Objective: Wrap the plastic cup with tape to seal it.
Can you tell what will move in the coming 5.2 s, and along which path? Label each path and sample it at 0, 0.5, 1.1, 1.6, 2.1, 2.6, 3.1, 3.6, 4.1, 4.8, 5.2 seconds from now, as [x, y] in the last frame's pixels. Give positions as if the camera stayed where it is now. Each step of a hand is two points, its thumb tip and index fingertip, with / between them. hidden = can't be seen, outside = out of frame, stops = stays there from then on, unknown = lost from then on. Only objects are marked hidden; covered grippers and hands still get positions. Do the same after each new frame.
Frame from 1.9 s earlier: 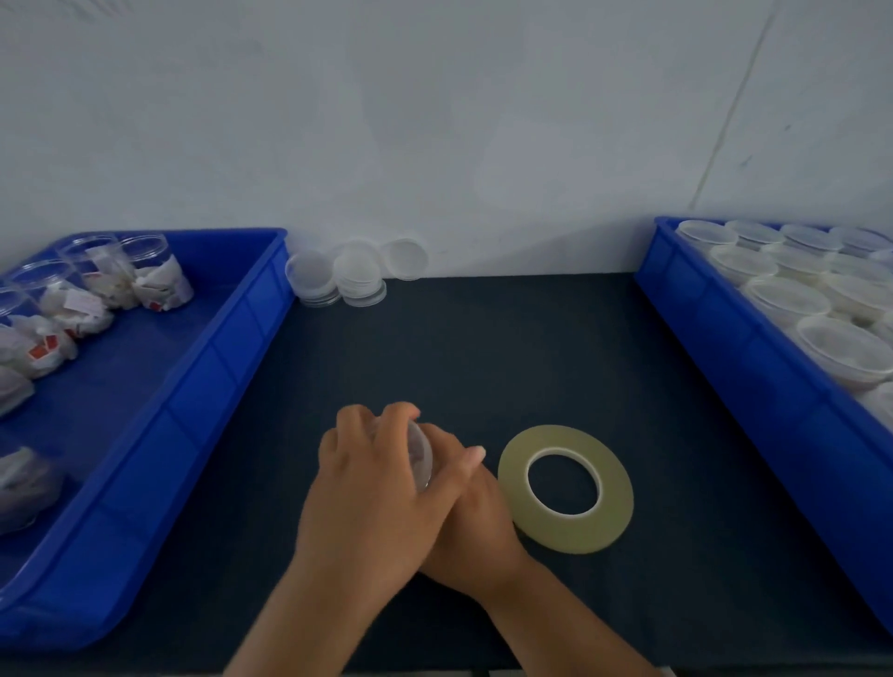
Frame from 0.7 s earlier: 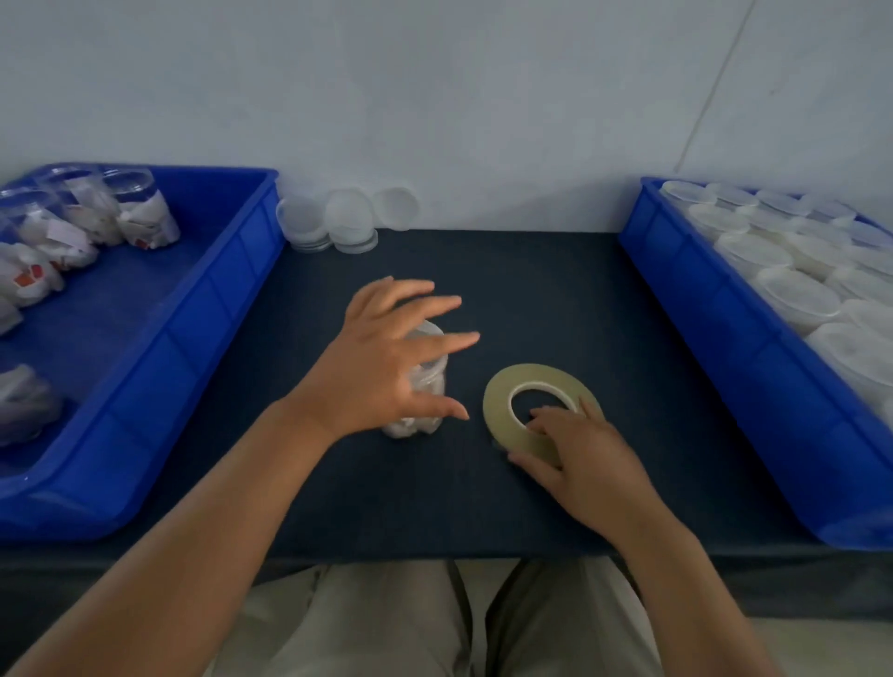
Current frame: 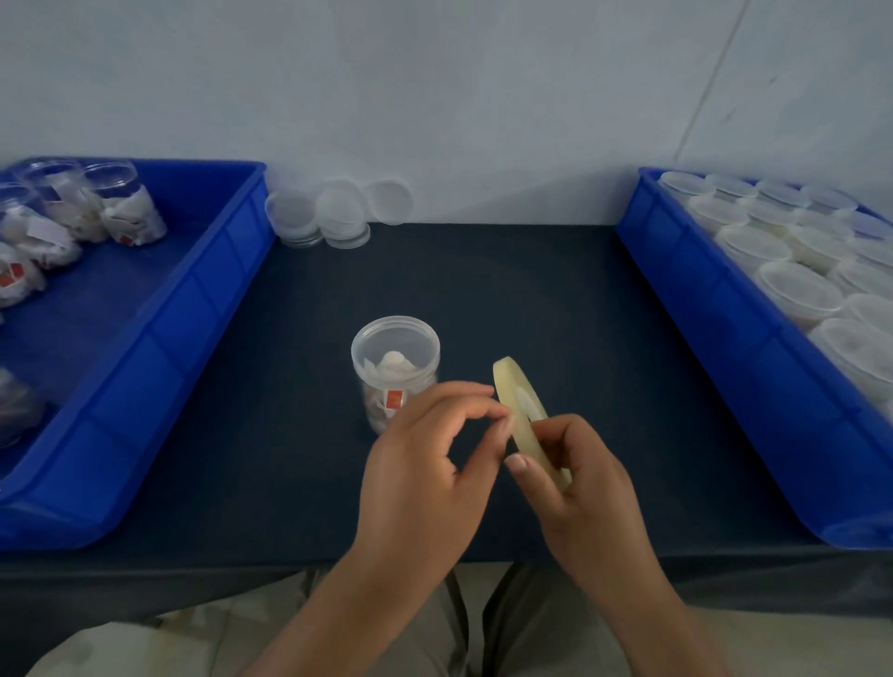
roll of yellowish tape: [529, 422] [526, 436] [498, 430] [521, 394] [527, 403] [527, 412] [525, 415] [515, 431] [522, 421] [533, 424] [531, 425]
clear plastic cup of tea bags: [398, 380] [398, 380] [398, 380] [415, 400] [430, 434] [429, 435] [429, 443] [409, 462] [409, 481] [436, 467] [436, 466]
translucent round plastic lid: [395, 348] [395, 348] [395, 348] [415, 346] [438, 369] [441, 373] [440, 380] [425, 387] [427, 393] [454, 397] [446, 396]
left hand: [502, 418]/[503, 409] [489, 438]/[485, 443] [444, 430]/[444, 406] [433, 369]/[395, 317] [434, 360]/[428, 345] [493, 409]/[432, 356] [491, 409]/[433, 359] [437, 389]/[416, 341] [413, 394]/[456, 426] [403, 371]/[428, 353] [462, 400]/[431, 356]
right hand: [513, 457]/[522, 449] [516, 459]/[521, 419] [497, 449]/[471, 454] [500, 399]/[489, 401] [498, 395]/[485, 405] [493, 401]/[480, 409] [481, 411]/[479, 413] [506, 407]/[465, 399] [505, 407]/[473, 394] [506, 410]/[490, 409] [490, 416]/[481, 403]

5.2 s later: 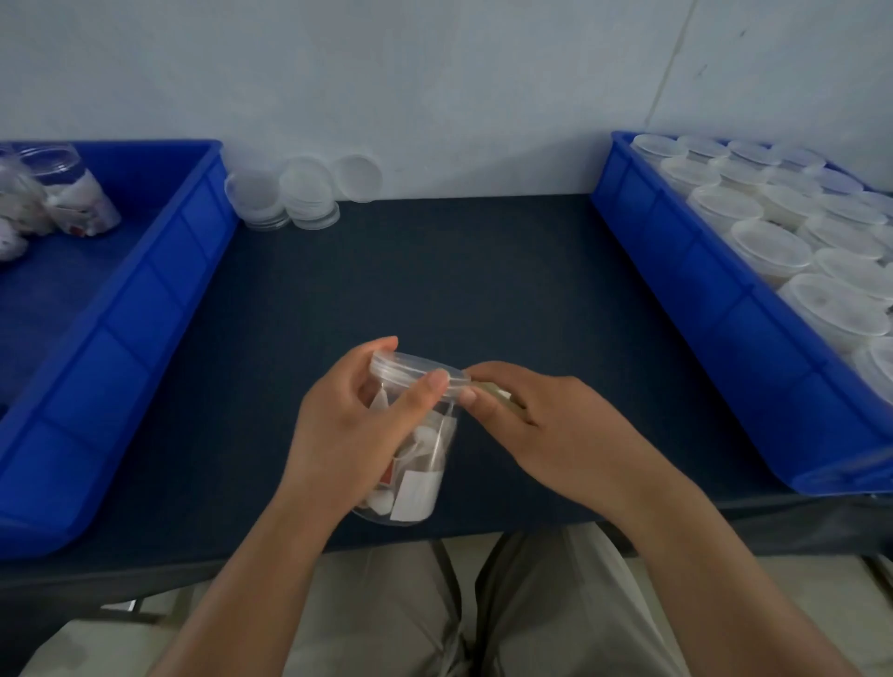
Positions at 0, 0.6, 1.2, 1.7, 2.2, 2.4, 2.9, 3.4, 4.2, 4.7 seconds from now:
roll of yellowish tape: [505, 396] [500, 387] [512, 398] [509, 404] [504, 394] [503, 397] [518, 409] [504, 412] [497, 395] [504, 374]
clear plastic cup of tea bags: [407, 444] [399, 447] [397, 457] [420, 460] [406, 451] [411, 460] [418, 460] [420, 441] [396, 458] [423, 435]
translucent round plastic lid: [417, 373] [415, 365] [427, 379] [430, 387] [415, 381] [420, 380] [431, 389] [430, 381] [414, 387] [419, 390]
left hand: [434, 375]/[403, 334] [379, 339]/[435, 380] [381, 338]/[423, 367] [412, 366]/[414, 353] [420, 373]/[401, 337] [406, 368]/[415, 348] [408, 378]/[418, 344] [480, 420]/[413, 331] [393, 362]/[417, 351] [438, 444]/[430, 354]
right hand: [464, 390]/[457, 378] [475, 386]/[448, 372] [479, 389]/[448, 364] [473, 395]/[462, 376] [481, 397]/[468, 347] [477, 391]/[461, 352] [468, 407]/[452, 359] [458, 415]/[456, 362] [463, 403]/[447, 368] [457, 415]/[448, 352]

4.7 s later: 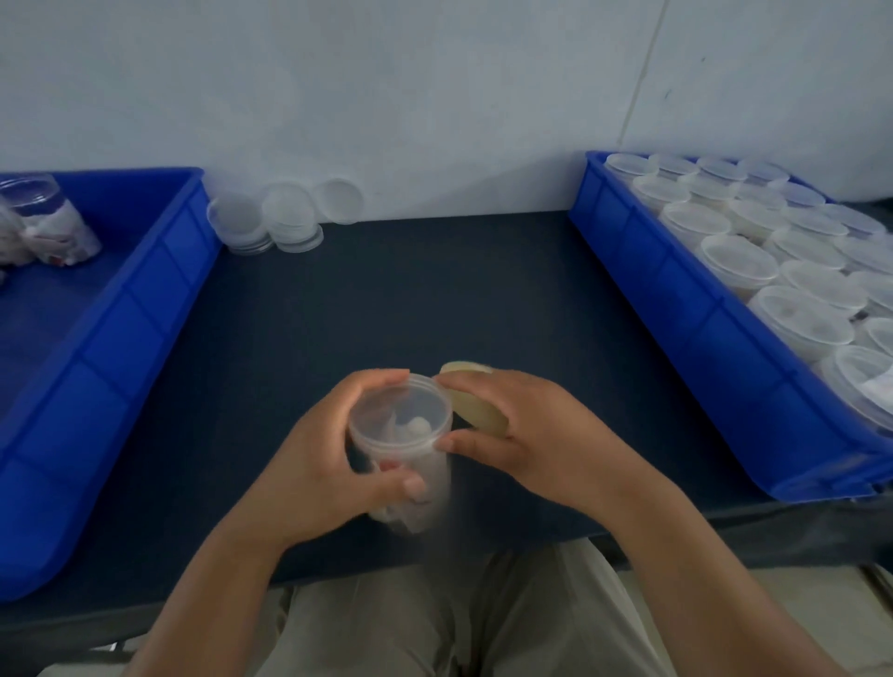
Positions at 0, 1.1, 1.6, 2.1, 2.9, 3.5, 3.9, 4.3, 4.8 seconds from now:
roll of yellowish tape: [481, 398] [527, 406] [531, 372] [528, 387] stops
clear plastic cup of tea bags: [406, 459] [409, 438] [400, 438] [390, 412] [398, 429] [405, 426] [395, 426] [532, 267] [558, 226]
translucent round plastic lid: [400, 415] [400, 407] [392, 395] [381, 381] [395, 398] [401, 398] [393, 396] [549, 223] [577, 182]
left hand: [420, 468]/[411, 377] [437, 440]/[409, 368] [432, 435]/[405, 359] [417, 412]/[390, 334] [428, 450]/[421, 347] [418, 467]/[417, 328] [408, 458]/[365, 340] [372, 404]/[365, 379] unknown
right hand: [438, 439]/[429, 375] [458, 409]/[447, 409] [469, 356]/[466, 357] [473, 407]/[456, 377] [416, 445]/[418, 370] [397, 447]/[405, 377] [395, 486]/[391, 371] [505, 278]/[555, 213] unknown

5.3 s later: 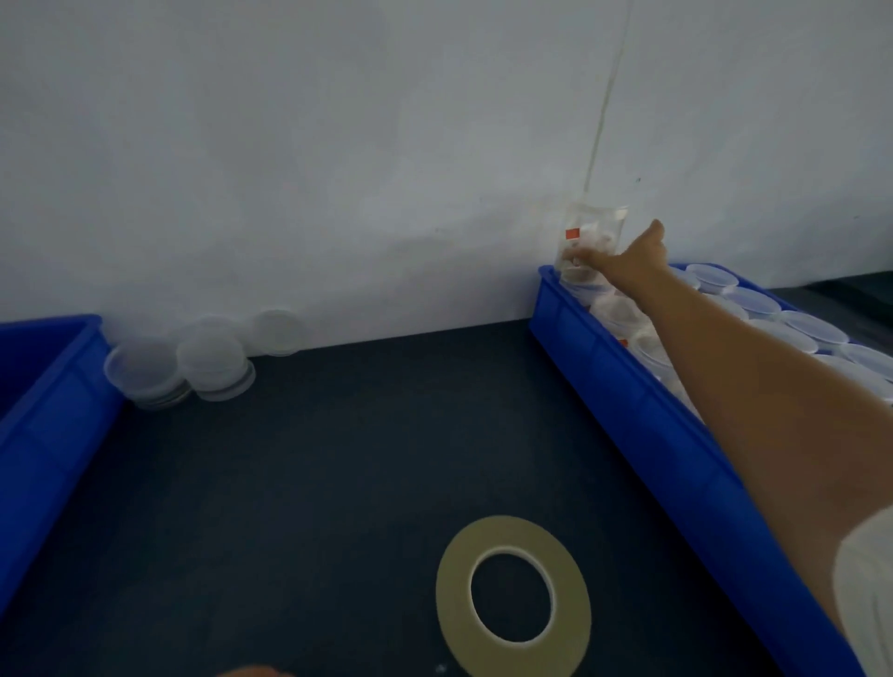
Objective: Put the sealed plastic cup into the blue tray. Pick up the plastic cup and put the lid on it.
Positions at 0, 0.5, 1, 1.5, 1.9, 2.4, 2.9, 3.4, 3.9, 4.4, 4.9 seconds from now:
clear plastic cup of tea bags: [553, 305] [584, 254] stops
translucent round plastic lid: [566, 263] [598, 213] stops
translucent round plastic lid: hidden hidden hidden hidden hidden hidden hidden hidden hidden [211, 349] [186, 539]

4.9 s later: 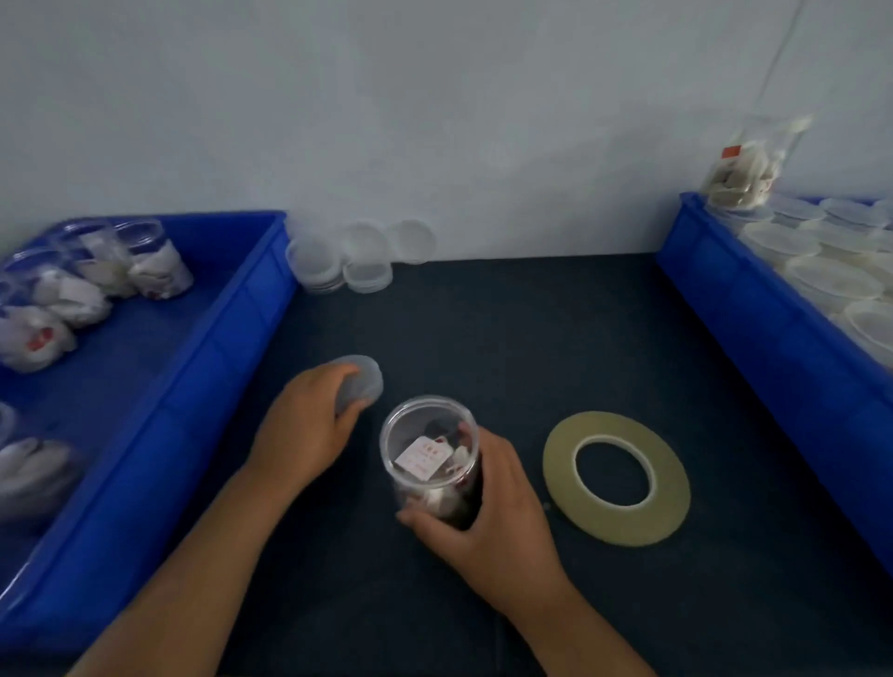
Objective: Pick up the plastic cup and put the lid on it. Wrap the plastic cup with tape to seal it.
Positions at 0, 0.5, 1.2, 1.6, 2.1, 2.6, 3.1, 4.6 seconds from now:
roll of yellowish tape: [614, 476] [614, 476] [614, 476] [614, 476] [614, 476] [614, 476] [614, 476] [615, 503]
clear plastic cup of tea bags: [434, 463] [430, 473] [447, 499] [451, 493] [440, 482] [451, 484] [455, 487] [426, 513]
translucent round plastic lid: [352, 378] [320, 356] [432, 459] [436, 472] [435, 456] [446, 463] [446, 465] [426, 474]
left hand: [359, 404]/[351, 374] [361, 370]/[318, 325] [471, 482]/[486, 395] [505, 537]/[490, 441] [394, 531]/[428, 409] [502, 478]/[490, 446] [514, 493]/[488, 412] [577, 537]/[544, 453]
right hand: [397, 528]/[445, 433] [397, 529]/[442, 443] [410, 536]/[438, 450] [406, 534]/[446, 449] [409, 528]/[452, 437] [402, 529]/[440, 442] [410, 523]/[442, 448] [610, 578]/[612, 535]

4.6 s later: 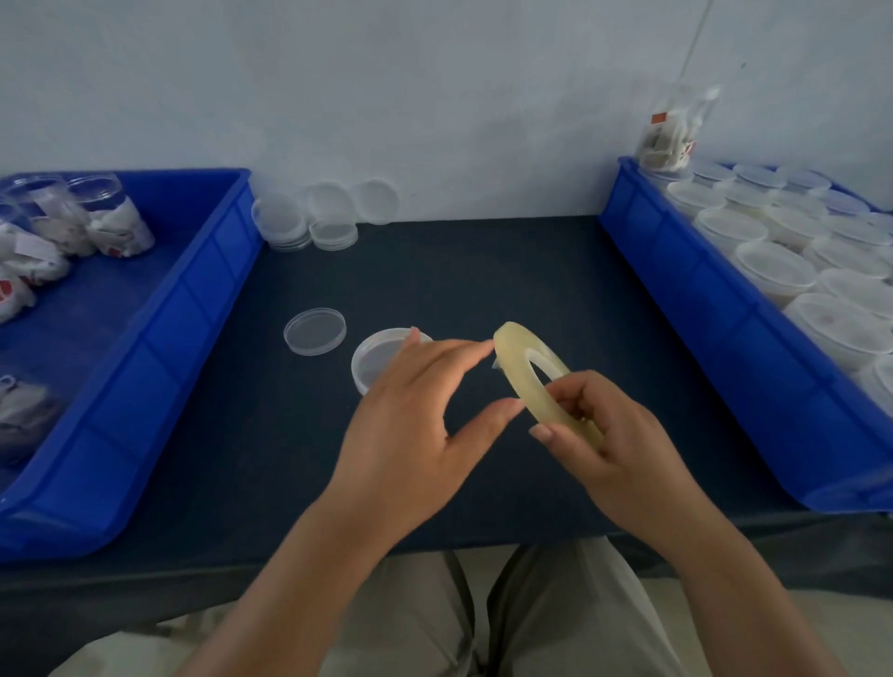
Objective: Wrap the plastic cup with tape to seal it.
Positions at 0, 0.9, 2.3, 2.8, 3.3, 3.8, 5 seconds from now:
roll of yellowish tape: [544, 384] [508, 416] [476, 377] [472, 377] [482, 384] [494, 383] [502, 398]
clear plastic cup of tea bags: [392, 387] [392, 387] [402, 405] [400, 407] [394, 423] [404, 446] [409, 438]
translucent round plastic lid: [392, 362] [392, 362] [404, 354] [401, 353] [402, 363] [417, 371] [420, 375]
left hand: [511, 399]/[488, 347] [467, 415]/[469, 410] [446, 382]/[393, 344] [424, 369]/[388, 343] [422, 368]/[396, 352] [410, 364]/[426, 368] [426, 354]/[430, 338]
right hand: [534, 423]/[541, 406] [501, 426]/[472, 423] [455, 376]/[450, 385] [441, 370]/[443, 377] [457, 377]/[439, 368] [463, 374]/[447, 384] [472, 395]/[457, 368]

